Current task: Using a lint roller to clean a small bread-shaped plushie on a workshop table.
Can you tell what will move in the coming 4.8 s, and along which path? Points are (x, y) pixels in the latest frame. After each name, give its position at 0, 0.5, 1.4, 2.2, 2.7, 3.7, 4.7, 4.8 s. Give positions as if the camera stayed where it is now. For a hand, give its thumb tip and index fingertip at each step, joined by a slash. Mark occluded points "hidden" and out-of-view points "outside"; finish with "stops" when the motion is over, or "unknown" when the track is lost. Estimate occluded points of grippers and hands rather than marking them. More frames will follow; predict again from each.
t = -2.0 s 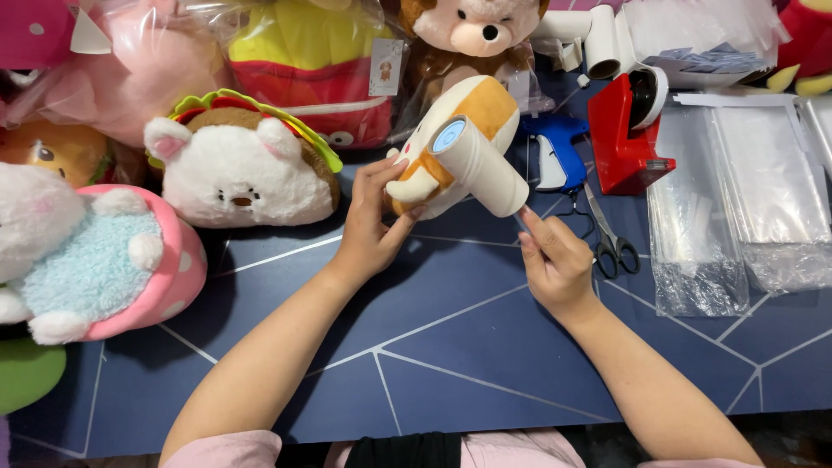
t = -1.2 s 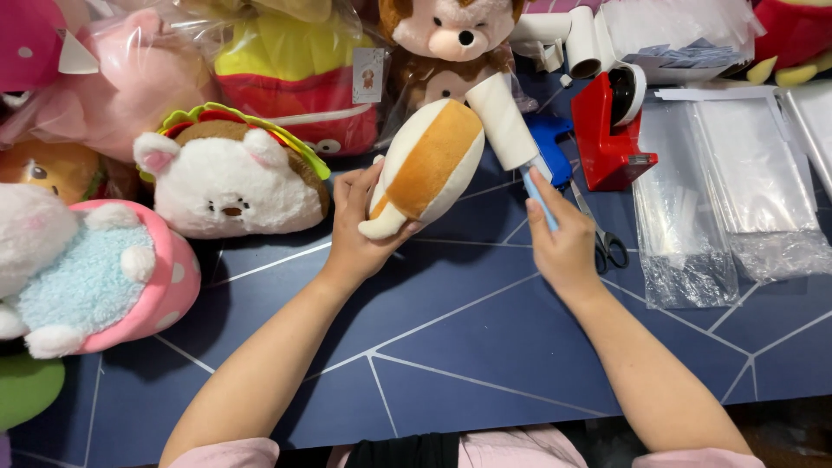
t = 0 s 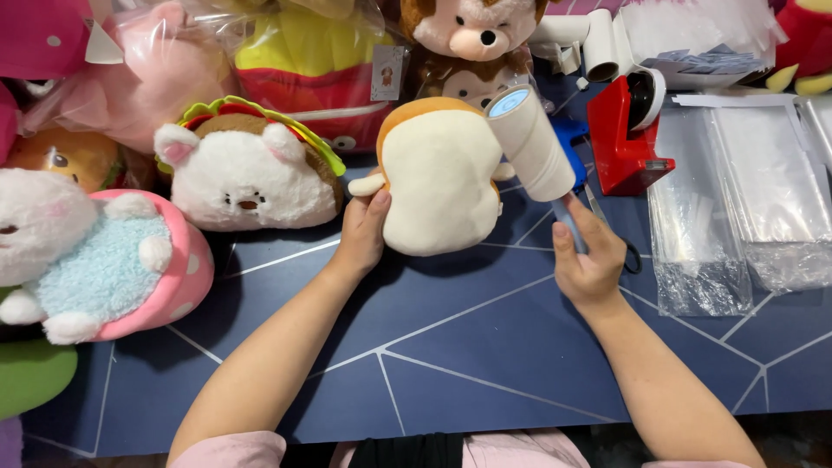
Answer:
bread slice plushie: (438, 177) (431, 157) (437, 159) (426, 166) (416, 174) (435, 203) (421, 193) (418, 196)
lint roller with blue handle: (536, 153) (430, 240) (475, 230) (479, 231) (428, 275) (445, 228) (477, 239) (481, 203)
left hand: (388, 184)/(397, 159) (368, 170)/(384, 146) (384, 177)/(387, 155) (384, 182)/(386, 153) (357, 158)/(395, 157) (394, 186)/(386, 134) (368, 175)/(371, 134) (366, 175)/(371, 137)
right hand: (560, 222)/(570, 194) (495, 266)/(479, 247) (524, 239)/(529, 248) (523, 247)/(529, 254) (483, 281)/(508, 280) (510, 269)/(500, 252) (538, 261)/(532, 259) (536, 242)/(530, 246)

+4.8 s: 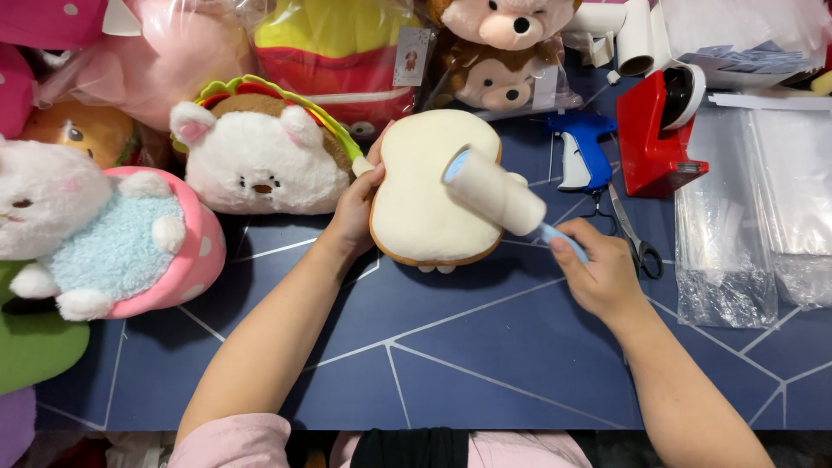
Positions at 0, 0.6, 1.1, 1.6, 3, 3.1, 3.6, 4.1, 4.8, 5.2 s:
bread slice plushie: (435, 187) (434, 190) (430, 185) (428, 186) (439, 207) (438, 203) (434, 188) (453, 204) (455, 198) (456, 198)
lint roller with blue handle: (501, 198) (434, 312) (443, 285) (467, 253) (431, 318) (446, 307) (449, 279) (481, 215) (465, 273) (451, 288)
left hand: (384, 163)/(391, 123) (381, 141)/(399, 136) (379, 153)/(390, 129) (375, 146)/(399, 139) (392, 162)/(409, 158) (390, 162)/(409, 157) (384, 152)/(406, 129) (411, 172)/(421, 136) (400, 177)/(408, 128) (398, 175)/(412, 127)
right hand: (556, 241)/(549, 245) (497, 304)/(506, 306) (504, 288)/(510, 292) (522, 262)/(525, 277) (494, 311)/(508, 313) (505, 300)/(517, 306) (509, 279)/(520, 291) (533, 249)/(527, 258) (534, 283)/(529, 268) (525, 293)/(524, 281)

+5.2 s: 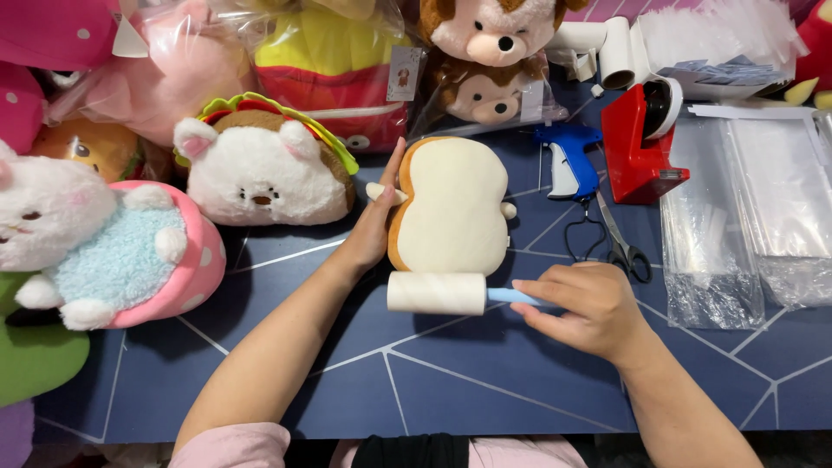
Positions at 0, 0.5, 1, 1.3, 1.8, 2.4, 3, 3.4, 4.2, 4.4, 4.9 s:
bread slice plushie: (449, 207) (437, 179) (470, 218) (466, 211) (455, 184) (447, 177) (443, 178) (447, 183) (447, 195) stops
lint roller with blue handle: (446, 294) (516, 181) (516, 181) (544, 160) (493, 194) (494, 198) (476, 225) (546, 164) (551, 162) (529, 172) (545, 152)
left hand: (393, 185)/(405, 140) (392, 189)/(372, 137) (413, 187)/(404, 168) (402, 211)/(406, 157) (403, 189)/(390, 159) (403, 177)/(388, 148) (382, 176)/(391, 159) (385, 186)/(395, 154) (381, 184)/(399, 152) (393, 188)/(403, 144) (399, 204)/(397, 153)
right hand: (517, 297)/(515, 285) (564, 222)/(562, 220) (560, 216)/(558, 218) (583, 208)/(579, 211) (538, 232)/(538, 228) (539, 246)/(540, 234) (529, 252)/(528, 253) (574, 219)/(560, 233) (578, 218)/(576, 226) (560, 240)/(570, 216) (574, 215)/(572, 196)

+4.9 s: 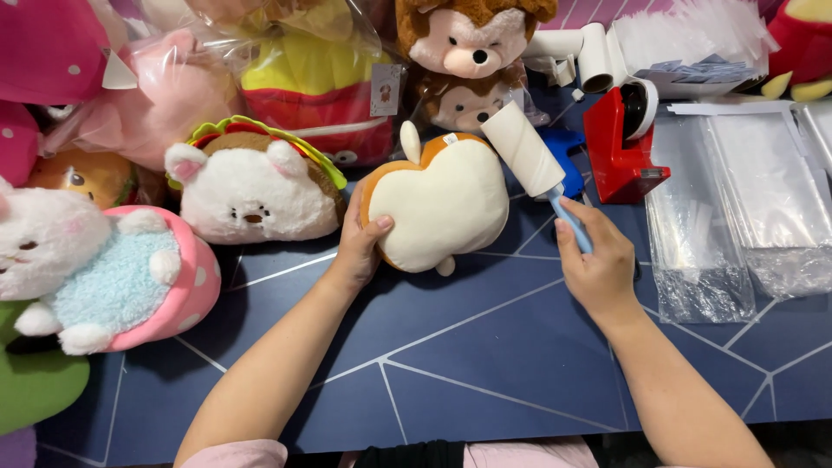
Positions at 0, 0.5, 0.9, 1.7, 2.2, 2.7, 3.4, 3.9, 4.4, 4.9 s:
bread slice plushie: (435, 203) (440, 205) (442, 185) (459, 189) (459, 192) (457, 200) (460, 204) (447, 203) stops
lint roller with blue handle: (528, 159) (519, 159) (433, 250) (438, 250) (435, 265) (550, 163) (537, 154) (511, 172) (523, 156) (498, 179)
left hand: (387, 216)/(384, 165) (414, 242)/(383, 177) (440, 254)/(394, 179) (453, 263)/(413, 184) (448, 265)/(413, 188) (441, 267)/(418, 195) (441, 264)/(421, 196) (443, 257)/(414, 190) stops
right hand: (560, 218)/(557, 200) (550, 221)/(548, 204) (493, 285)/(486, 272) (510, 287)/(497, 272) (510, 300)/(495, 287) (584, 240)/(597, 218) (571, 217)/(570, 199) (557, 229)/(555, 213) (559, 220)/(557, 204) (536, 234)/(535, 216)

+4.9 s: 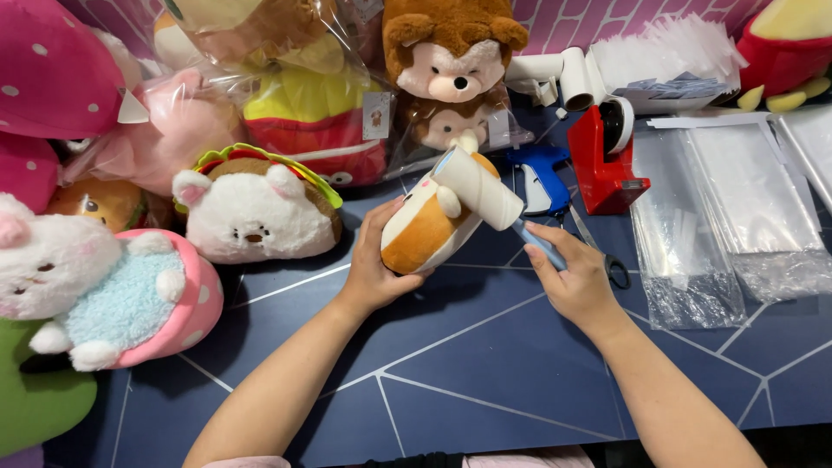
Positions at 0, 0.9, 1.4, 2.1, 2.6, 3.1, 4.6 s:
bread slice plushie: (435, 217) (439, 211) (444, 212) (435, 192) (431, 190) (427, 196) (429, 212)
lint roller with blue handle: (485, 194) (528, 167) (555, 148) (439, 236) (430, 245) (479, 201) (496, 183)
left hand: (433, 269)/(401, 204) (432, 272)/(398, 203) (438, 280)/(406, 200) (424, 258)/(388, 188) (421, 255)/(376, 184) (420, 252)/(378, 184) (425, 263)/(390, 203)
right hand: (523, 245)/(522, 228) (558, 233)/(564, 212) (573, 216)/(580, 196) (491, 271)/(476, 253) (483, 278)/(470, 262) (512, 255)/(508, 233) (534, 238)/(526, 217)

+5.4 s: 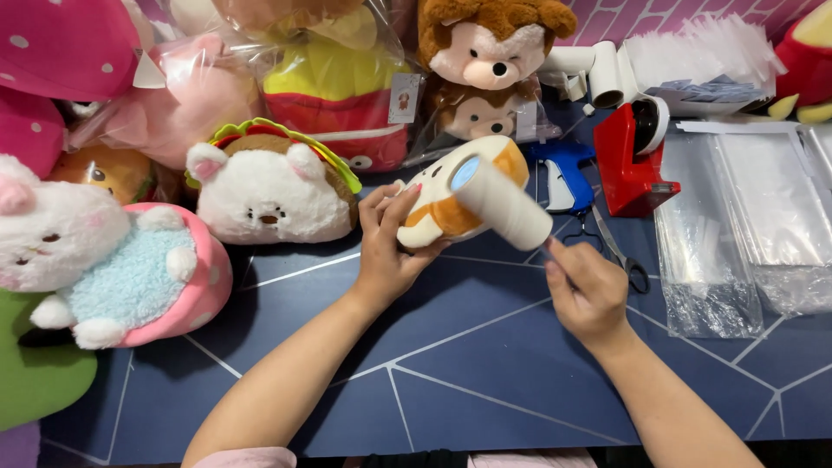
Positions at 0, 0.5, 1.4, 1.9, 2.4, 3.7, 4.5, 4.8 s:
bread slice plushie: (458, 191) (457, 200) (461, 181) (449, 178) (464, 178) (467, 186) (471, 178) (469, 177)
lint roller with blue handle: (507, 208) (579, 165) (499, 195) (546, 177) (554, 163) (481, 218) (469, 237) (463, 228)
left hand: (448, 242)/(414, 188) (448, 246)/(404, 195) (446, 245)/(417, 183) (433, 233)/(399, 175) (441, 237)/(417, 182) stops
right hand: (550, 261)/(547, 243) (594, 238)/(603, 218) (536, 248)/(534, 226) (566, 239)/(572, 217) (580, 230)/(582, 204) (529, 275)/(520, 249) (523, 282)/(516, 260) (516, 272)/(507, 248)

